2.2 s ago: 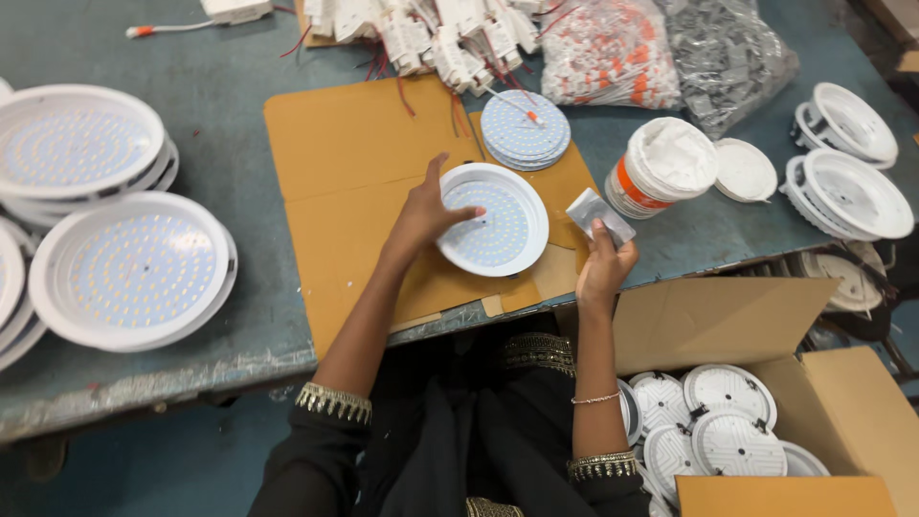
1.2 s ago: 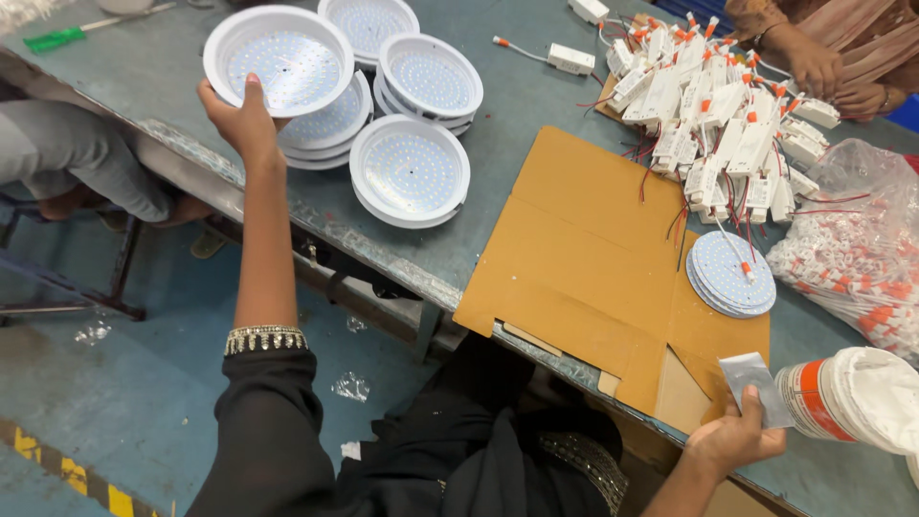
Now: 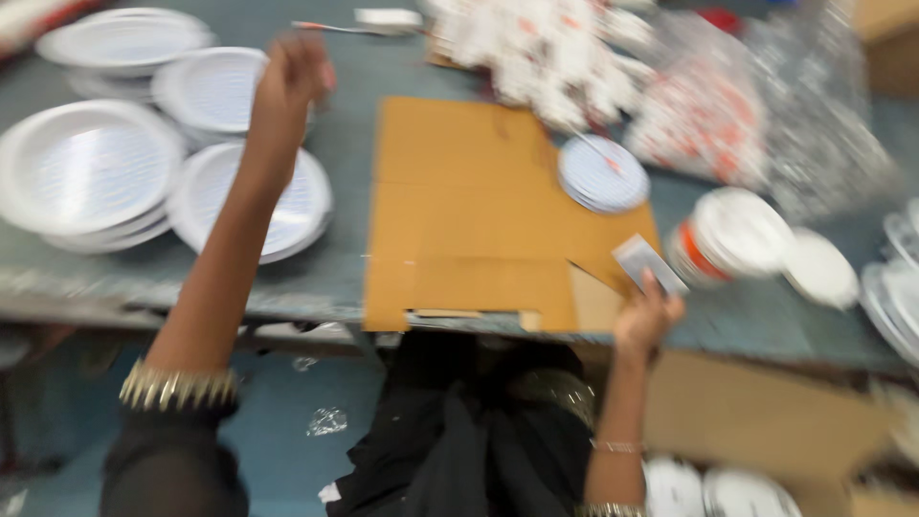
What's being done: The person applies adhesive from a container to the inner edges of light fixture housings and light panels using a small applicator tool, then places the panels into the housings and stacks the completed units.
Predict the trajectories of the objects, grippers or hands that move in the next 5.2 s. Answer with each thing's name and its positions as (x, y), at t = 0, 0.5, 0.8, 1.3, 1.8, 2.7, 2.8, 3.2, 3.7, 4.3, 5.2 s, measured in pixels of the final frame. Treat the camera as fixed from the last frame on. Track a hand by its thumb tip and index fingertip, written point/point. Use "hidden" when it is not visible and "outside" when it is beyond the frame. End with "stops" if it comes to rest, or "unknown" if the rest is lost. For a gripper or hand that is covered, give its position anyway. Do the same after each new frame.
flat metal scraper: (649, 267) (563, 294) (451, 238) (459, 228) (475, 229) (603, 240) (625, 246) (652, 292) (576, 265) (785, 222) (743, 244)
white round light housing: (635, 484) (635, 484) (635, 484) (620, 482) (716, 472) (558, 269) (558, 269) (560, 281) stops
left hand: (321, 68)/(323, 58) (545, 314)/(541, 320) (437, 241)/(436, 253) (451, 251)/(443, 259) (473, 245)/(470, 254) (583, 250)/(568, 254) (577, 212)/(566, 222) (553, 196)/(533, 232) (569, 222)/(534, 235) stops
right hand: (647, 273)/(664, 265) (605, 342)/(589, 332) (658, 440)/(658, 440) (623, 458)/(621, 470) (738, 501)/(737, 505) (602, 259)/(590, 262) (626, 264)/(613, 265) (657, 303)/(662, 301) (581, 295)/(569, 269) (790, 219)/(798, 215) (742, 246)/(740, 236)

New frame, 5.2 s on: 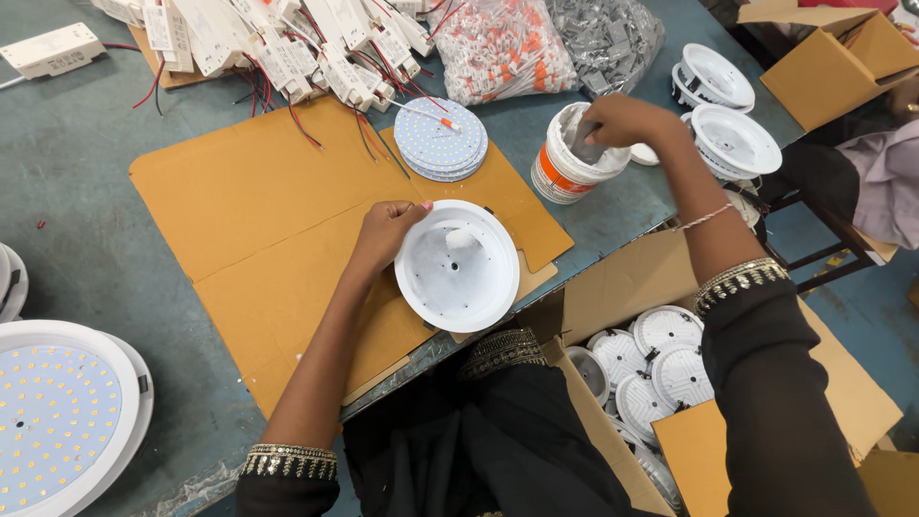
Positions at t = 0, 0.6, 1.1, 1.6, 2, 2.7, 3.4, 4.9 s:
flat metal scraper: (586, 139) (639, 101) (591, 109) (453, 236) (463, 274) (414, 224) (482, 209) (474, 249)
white round light housing: (457, 266) (445, 251) (447, 249) (444, 247) (445, 246) (446, 251) (456, 244) (453, 242)
left hand: (428, 205)/(411, 235) (409, 191)/(402, 222) (409, 189)/(411, 216) (404, 186)/(402, 218) (404, 189)/(399, 220) (400, 187)/(398, 217) (424, 185)/(406, 218) (414, 183)/(397, 213)
right hand: (586, 142)/(580, 133) (649, 98)/(640, 92) (613, 112)/(602, 99) (470, 271)/(451, 245) (488, 289)/(464, 275) (409, 239)/(407, 218) (475, 205)/(483, 215) (491, 255)/(478, 241)

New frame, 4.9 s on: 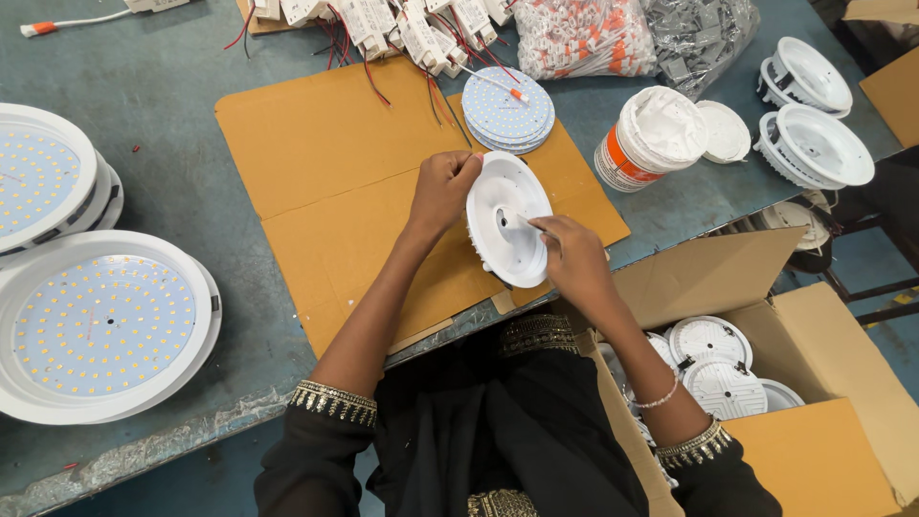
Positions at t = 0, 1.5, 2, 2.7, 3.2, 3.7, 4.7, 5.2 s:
flat metal scraper: (528, 230) (523, 237) (531, 227) (521, 216) (533, 179) (551, 197) (545, 233) (545, 207)
right hand: (545, 238)/(533, 222) (528, 246)/(507, 228) (540, 233)/(522, 217) (534, 238)/(524, 212) (522, 187)/(530, 195) (543, 202)/(550, 207) (565, 251)/(549, 230) (542, 210)/(532, 204)

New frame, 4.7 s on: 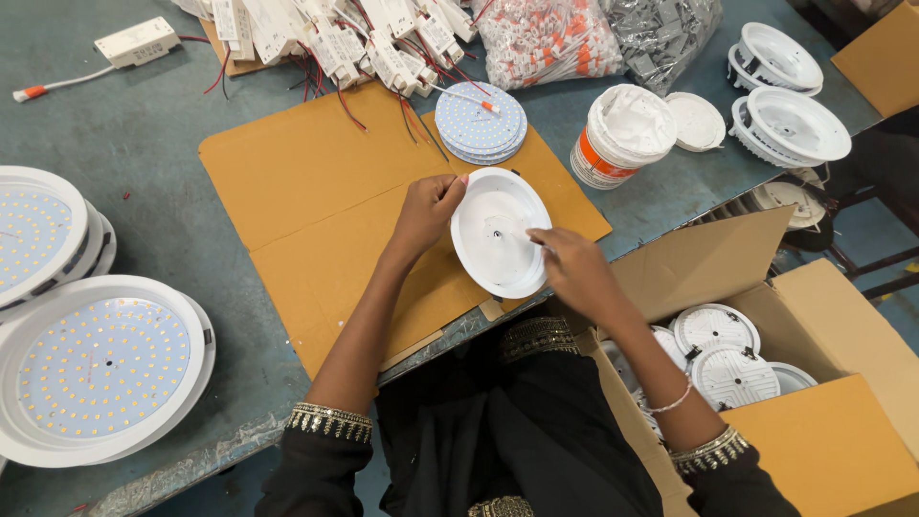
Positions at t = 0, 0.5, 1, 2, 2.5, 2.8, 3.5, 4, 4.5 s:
flat metal scraper: (526, 236) (523, 210) (565, 199) (591, 201) (574, 158) (536, 169) (391, 309) (467, 265) (465, 316)
round flat LED panel: (480, 118) (480, 118) (480, 118) (480, 114) (435, 112) (374, 230) (400, 295) (414, 297) (430, 304)
left hand: (464, 177)/(446, 209) (448, 177)/(439, 195) (477, 119)/(440, 98) (536, 129)/(466, 43) (476, 68)/(428, 38) (314, 242)/(379, 184) (343, 326)/(406, 251) (378, 311)/(416, 263) (417, 315)/(411, 255)
right hand: (547, 252)/(530, 232) (520, 214)/(512, 209) (576, 202)/(562, 197) (602, 210)/(594, 202) (587, 164)/(568, 146) (548, 181)/(526, 162) (424, 341)/(390, 312) (464, 268)/(448, 246) (460, 315)/(444, 296)

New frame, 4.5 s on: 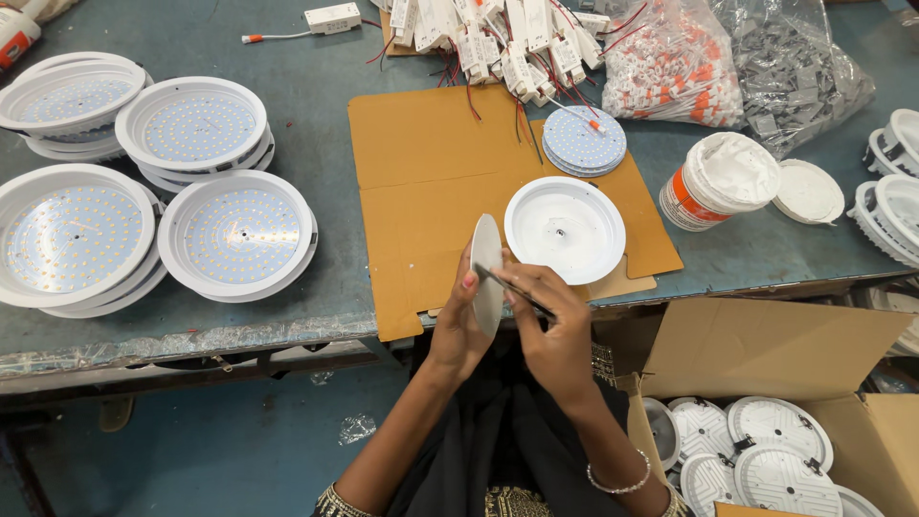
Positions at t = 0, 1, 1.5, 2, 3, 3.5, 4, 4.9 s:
flat metal scraper: (514, 290) (531, 275) (523, 283) (495, 317) (498, 294) (505, 243) (508, 279) (674, 234)
round flat LED panel: (487, 276) (494, 277) (485, 274) (478, 280) (472, 268) (482, 272) (480, 273) (553, 200)
left hand: (473, 277)/(484, 235) (493, 289)/(492, 227) (442, 252)/(493, 250) (425, 245)/(489, 244) (446, 270)/(476, 244) (442, 271)/(490, 250) (438, 263)/(491, 247) (571, 231)/(560, 170)
right hand: (510, 288)/(501, 267) (516, 278)/(516, 257) (515, 286)/(503, 263) (504, 316)/(478, 299) (506, 305)/(496, 280) (514, 249)/(506, 228) (516, 287)/(502, 268) (671, 234)/(674, 219)

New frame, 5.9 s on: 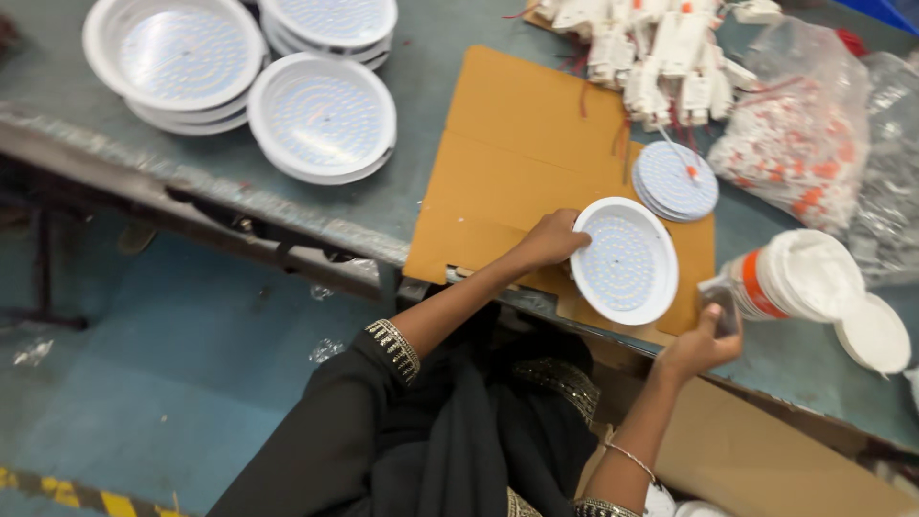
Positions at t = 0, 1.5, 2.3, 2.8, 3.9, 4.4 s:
flat metal scraper: (719, 307) (671, 293) (481, 215) (469, 211) (570, 276) (517, 207)
white round light housing: outside outside outside outside (660, 374) (592, 273)
left hand: (583, 238)/(586, 231) outside (468, 227)/(473, 219) (471, 224)/(467, 221) (542, 278)/(546, 288) (506, 223)/(514, 230)
right hand: (714, 305)/(727, 302) (685, 313)/(686, 304) (680, 480)/outside outside (686, 392)/(706, 362) (687, 319)/(633, 270)

